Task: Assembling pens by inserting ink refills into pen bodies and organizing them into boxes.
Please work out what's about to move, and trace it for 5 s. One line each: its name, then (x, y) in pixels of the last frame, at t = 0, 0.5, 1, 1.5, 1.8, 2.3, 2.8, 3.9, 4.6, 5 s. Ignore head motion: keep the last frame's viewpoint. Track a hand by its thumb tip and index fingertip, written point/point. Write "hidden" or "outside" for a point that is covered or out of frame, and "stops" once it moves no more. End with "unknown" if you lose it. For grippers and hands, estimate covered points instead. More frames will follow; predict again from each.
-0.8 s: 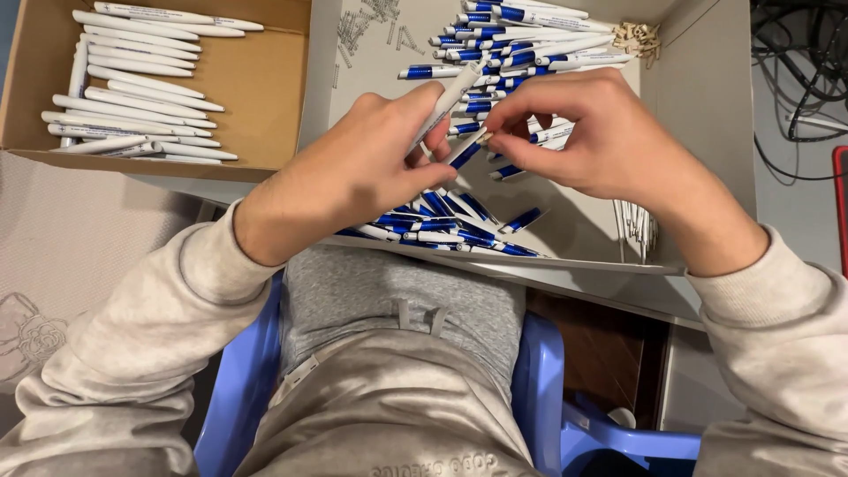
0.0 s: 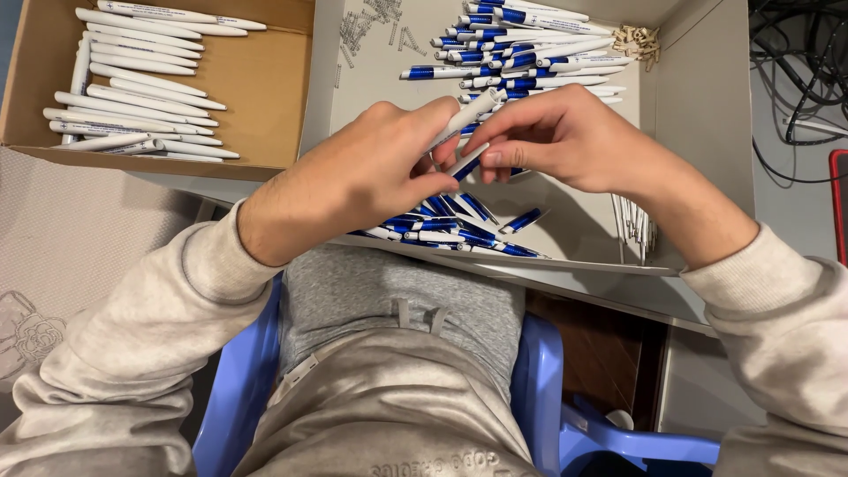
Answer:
white pen barrel: (457, 122) (460, 133) (460, 139) (449, 95) (443, 87) (429, 67) (460, 74) (454, 98) (454, 105) (450, 118)
blue pen cap with white clip: (468, 163) (475, 182) (480, 180) (479, 153) (486, 153) (486, 126) (582, 34) (541, 78) (533, 85) (527, 101)
left hand: (455, 186)/(436, 158) (459, 191)/(439, 172) (468, 202)/(441, 184) (459, 171)/(425, 142) (470, 157)/(417, 127) (474, 148)/(420, 109) (459, 84)/(460, 93) (451, 103)/(455, 104) (454, 111)/(455, 107) (454, 125)/(469, 111)
right hand: (486, 160)/(466, 152) (489, 179)/(484, 181) (492, 175)/(501, 185) (491, 147)/(495, 157) (493, 159)/(494, 154) (499, 141)/(483, 121) (568, 41)/(554, 32) (525, 88)/(526, 64) (517, 97)/(517, 73) (510, 111)/(507, 96)

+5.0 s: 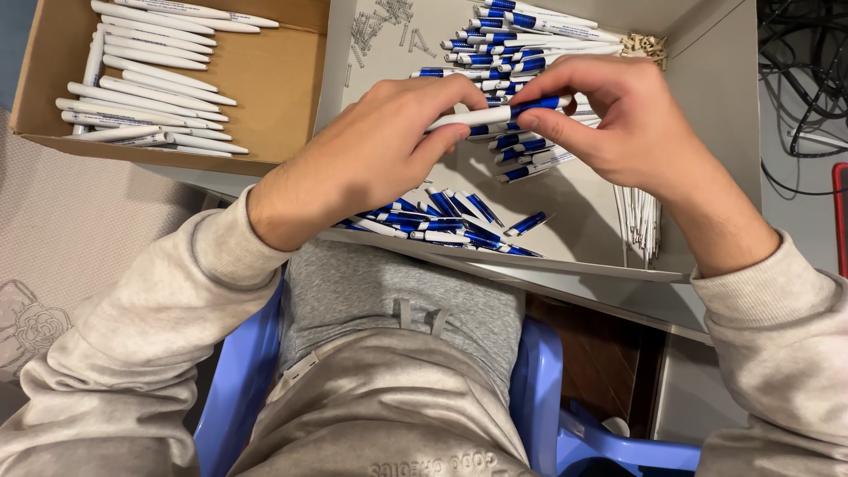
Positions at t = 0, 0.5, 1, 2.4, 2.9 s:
blue pen cap with white clip: (537, 106) (526, 130) (529, 113) (520, 123) (523, 125)
left hand: (465, 128)/(480, 114) (479, 137)/(478, 127) (472, 132)/(484, 106) (466, 130)/(460, 139) (470, 134)/(458, 146)
right hand: (520, 116)/(517, 101) (520, 107)/(527, 158) (523, 118)/(516, 114) (523, 114)/(533, 154) (519, 126)/(524, 143)

